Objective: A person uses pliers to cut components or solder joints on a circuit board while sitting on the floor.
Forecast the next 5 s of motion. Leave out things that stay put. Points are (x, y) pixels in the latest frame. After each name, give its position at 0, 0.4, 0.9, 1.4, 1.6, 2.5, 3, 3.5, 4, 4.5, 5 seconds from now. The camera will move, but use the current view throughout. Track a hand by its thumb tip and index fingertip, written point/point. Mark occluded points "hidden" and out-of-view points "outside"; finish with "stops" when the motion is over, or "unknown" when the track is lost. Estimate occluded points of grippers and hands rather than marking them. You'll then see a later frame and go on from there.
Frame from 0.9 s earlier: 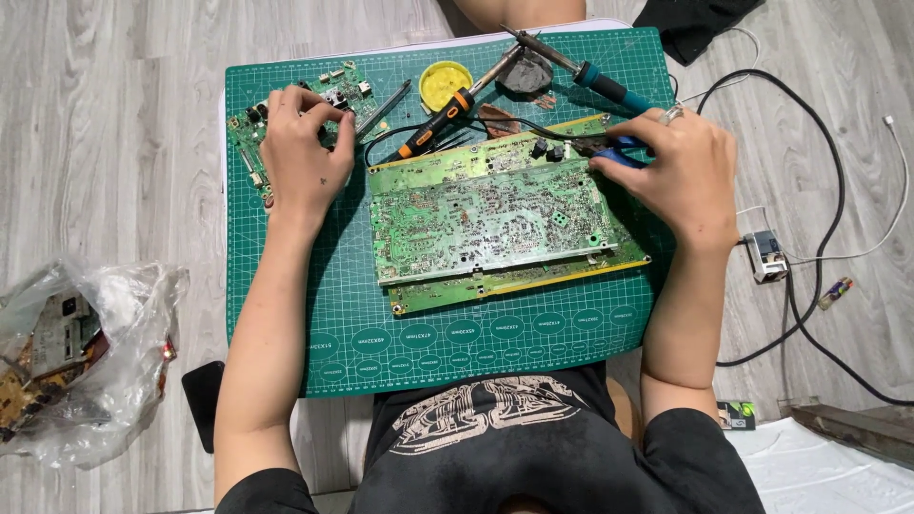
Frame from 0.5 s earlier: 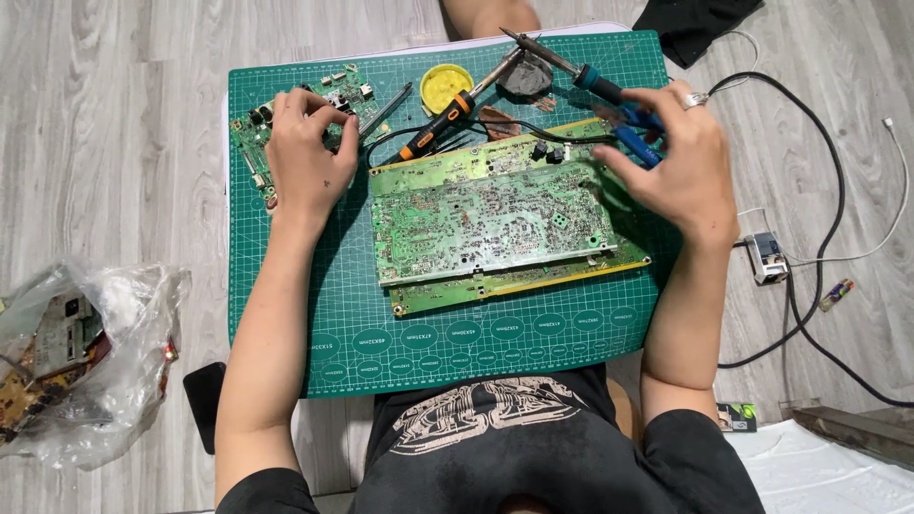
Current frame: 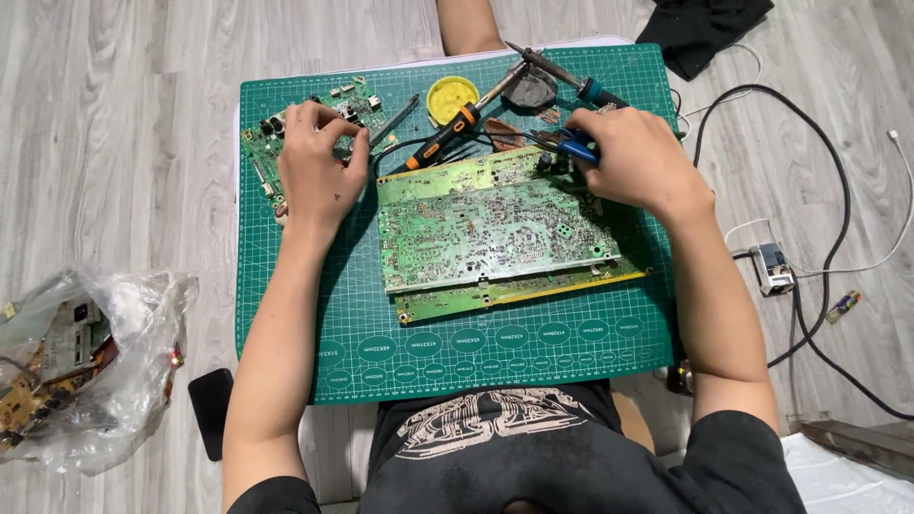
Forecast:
blue-handled cutting pliers: (568, 144) (566, 151) (578, 147) (596, 133) (571, 146) (520, 187) (517, 192) stops
tiny electronic component: hidden hidden hidden hidden hidden (463, 175) (472, 178) (474, 179) (475, 180) stops
left hand: (360, 130)/(357, 141) (361, 132)/(357, 144) (360, 131)/(356, 144) (415, 147)/(407, 155) (465, 191)/(471, 189) (463, 183)/(462, 169) (472, 192)/(464, 178) (479, 192)/(470, 182) (479, 195)/(470, 186) (479, 196)/(472, 191) (481, 198)/(474, 194)
right hand: (588, 161)/(574, 135) (581, 160)/(565, 131) (583, 162)/(571, 131) (567, 159)/(561, 125) (537, 182)/(533, 146) (503, 195)/(491, 165) (503, 200)/(492, 179) (502, 202)/(491, 182) (504, 201)/(491, 181) (503, 201)/(487, 184) (502, 201)/(484, 191)

